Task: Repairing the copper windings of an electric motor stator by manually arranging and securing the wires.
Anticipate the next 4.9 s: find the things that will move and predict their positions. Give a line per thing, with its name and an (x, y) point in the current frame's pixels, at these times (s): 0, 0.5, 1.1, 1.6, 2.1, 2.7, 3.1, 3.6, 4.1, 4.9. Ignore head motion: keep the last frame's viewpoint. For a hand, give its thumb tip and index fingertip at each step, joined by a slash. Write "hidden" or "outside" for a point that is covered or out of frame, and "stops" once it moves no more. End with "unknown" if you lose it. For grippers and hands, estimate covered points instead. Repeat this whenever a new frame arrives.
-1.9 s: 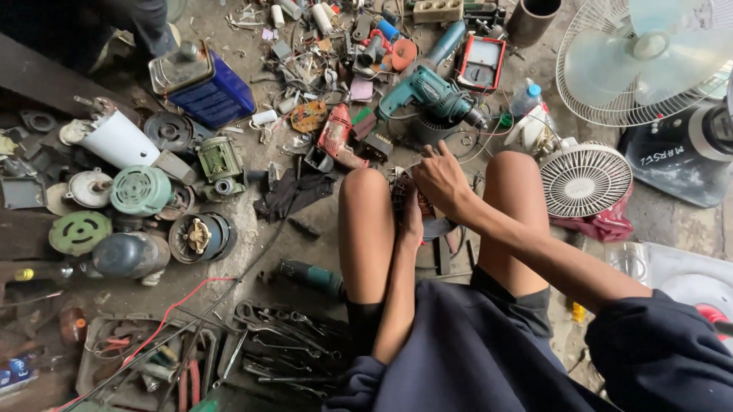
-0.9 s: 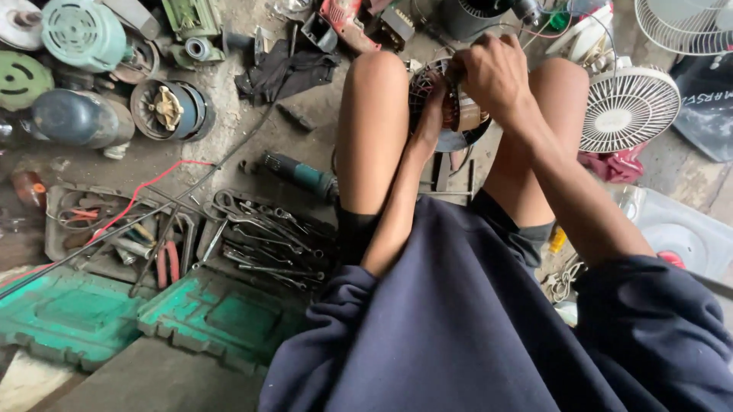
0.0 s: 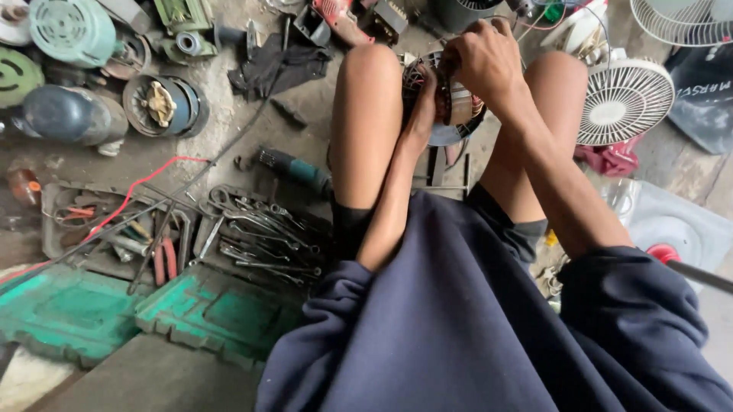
motor stator with copper windings: (454, 97) (449, 107) (451, 93) (439, 79) (442, 82) (442, 81) (453, 77) stops
left hand: (423, 68)/(443, 68) (431, 80)/(454, 84) (425, 65)/(428, 63) (422, 78)/(432, 93) (399, 76)/(411, 68) (436, 89)/(434, 74) (439, 89)/(441, 97) (450, 85)/(454, 89) (445, 88)/(451, 88) (452, 82)/(456, 88)
right hand: (453, 56)/(452, 51) (472, 92)/(458, 78) (507, 83)/(526, 86) (507, 76)/(525, 93) (503, 73)/(523, 67) (512, 62)/(512, 46) (535, 43)/(502, 89) (497, 70)/(491, 78) (485, 80)/(488, 75) (482, 79)/(483, 83)

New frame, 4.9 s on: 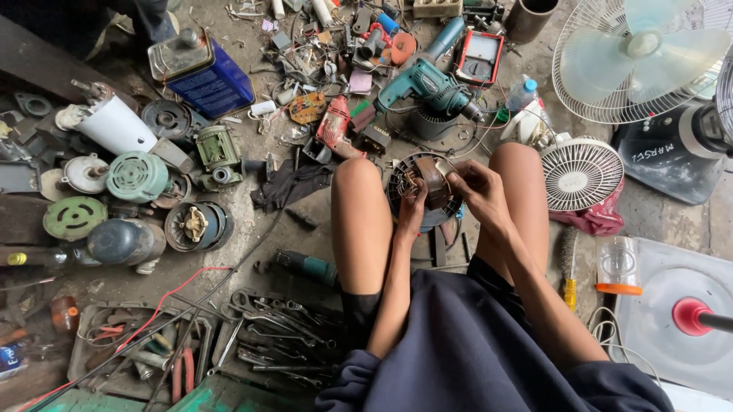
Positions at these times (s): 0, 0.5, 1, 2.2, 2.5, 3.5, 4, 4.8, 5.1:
left hand: (429, 184)/(435, 188) (430, 181)/(435, 185) (425, 188)/(428, 188) (426, 186)/(433, 186) (424, 191)/(435, 207) (413, 192)/(423, 192) (410, 196)/(419, 192) (407, 187)/(406, 186) (402, 198)/(411, 192)
right hand: (446, 177)/(448, 179) (445, 176)/(441, 167) (447, 175)/(447, 175) (455, 179)/(454, 188) (452, 185)/(454, 189) (431, 194)/(445, 187) (428, 199)/(443, 178) (425, 205)/(437, 200) (429, 198)/(444, 186)

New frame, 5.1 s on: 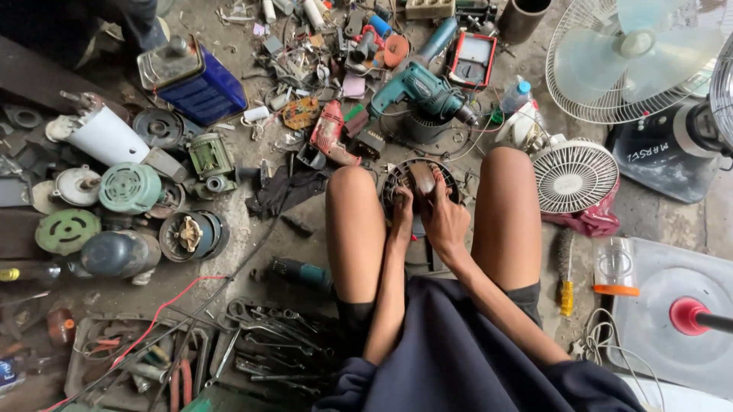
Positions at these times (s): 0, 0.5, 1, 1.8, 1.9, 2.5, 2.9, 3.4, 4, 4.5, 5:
motor stator with copper windings: (420, 185) (422, 187) (427, 191) (426, 196) (425, 194) (424, 197) (420, 191) (420, 193) (422, 189) (429, 202) (424, 194)
left hand: (397, 195)/(406, 189) (409, 200)/(419, 197) (417, 207)/(425, 201) (416, 203)/(424, 212) (415, 203)/(427, 204) (413, 203)/(419, 220) (405, 198)/(418, 199) (432, 208)/(433, 202) (429, 207)/(427, 198) (447, 218)/(437, 197) (436, 213)/(432, 198)
right hand: (424, 197)/(439, 185) (424, 195)/(437, 177) (431, 195)/(442, 185) (422, 189)/(440, 184) (419, 186)/(439, 185) (420, 178)/(440, 182) (419, 183)/(440, 184) (421, 181)/(441, 182) (420, 178)/(441, 176) (432, 170)/(452, 170) (446, 187)/(452, 187)

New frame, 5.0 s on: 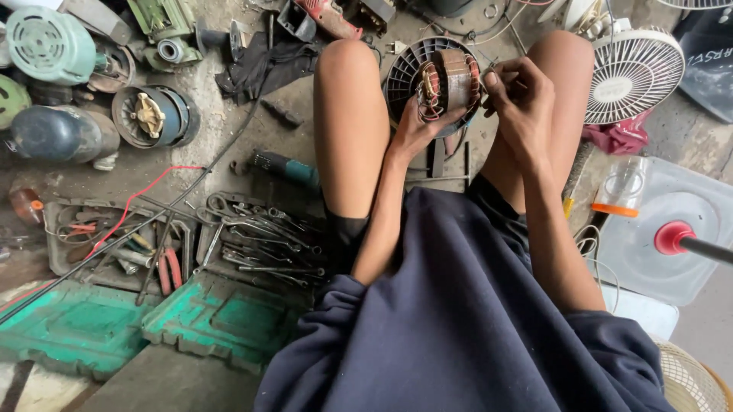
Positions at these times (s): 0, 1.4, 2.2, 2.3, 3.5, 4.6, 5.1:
motor stator with copper windings: (449, 85) (430, 80) (427, 78) (429, 79) (432, 86) (440, 97) (436, 93)
left hand: (460, 113)/(457, 90) (444, 110)/(441, 84) (429, 86)/(431, 76) (449, 98)/(442, 84) (450, 110)/(445, 94) (451, 116)/(440, 83) (449, 115)/(444, 90)
right hand: (482, 78)/(491, 78) (446, 74)/(457, 65) (436, 55)/(457, 62) (438, 64)/(459, 70) (427, 69)/(451, 66) (446, 91)/(468, 99) (446, 68)/(469, 81)

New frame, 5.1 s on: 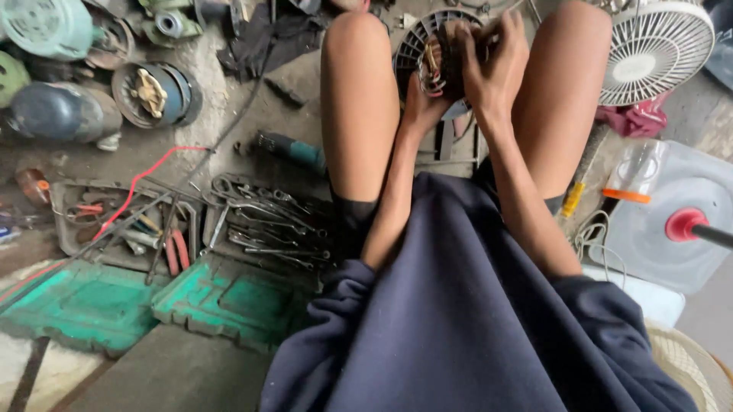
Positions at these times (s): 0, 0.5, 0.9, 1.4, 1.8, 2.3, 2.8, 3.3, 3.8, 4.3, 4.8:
motor stator with copper windings: (448, 63) (454, 64) (450, 66) (456, 60) (452, 69) (456, 59) (456, 62) (445, 61) (454, 31) (452, 39) (450, 52)
left hand: (460, 88)/(456, 60) (456, 96)/(451, 73) (462, 85)/(457, 60) (462, 83)/(458, 55) (464, 93)/(456, 66) (460, 83)/(453, 54) (456, 85)/(447, 58) (461, 84)/(452, 56) (456, 72)/(455, 45) (453, 78)/(450, 52) (458, 93)/(445, 61)
right hand: (460, 35)/(484, 48) (455, 58)/(477, 66) (455, 44)/(475, 55) (464, 51)/(480, 58) (459, 51)/(478, 60) (458, 54)/(476, 64) (461, 67)/(478, 79) (456, 37)/(476, 52) (455, 47)/(474, 63) (453, 54)/(472, 74) (468, 34)/(488, 53)

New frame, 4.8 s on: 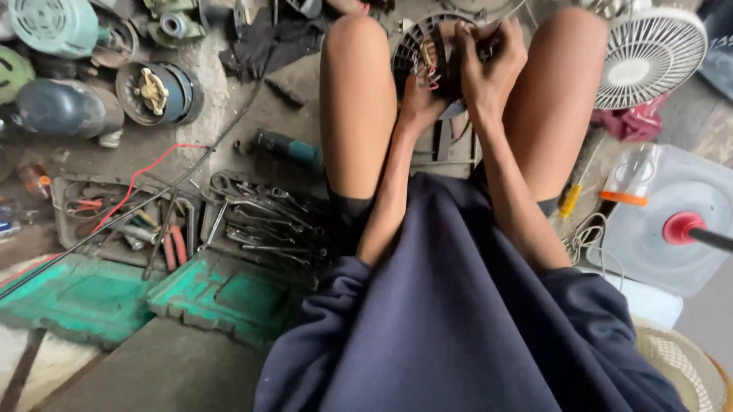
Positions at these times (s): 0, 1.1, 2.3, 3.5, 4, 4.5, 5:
motor stator with copper windings: (447, 58) (448, 63) (450, 66) (448, 66) (450, 65) (446, 63) (448, 77)
right hand: (462, 41)/(482, 59) (467, 49)/(483, 63) (471, 43)/(486, 51) (455, 56)/(473, 67) (461, 59)/(473, 66) (458, 39)/(479, 39) (457, 67)/(474, 75)

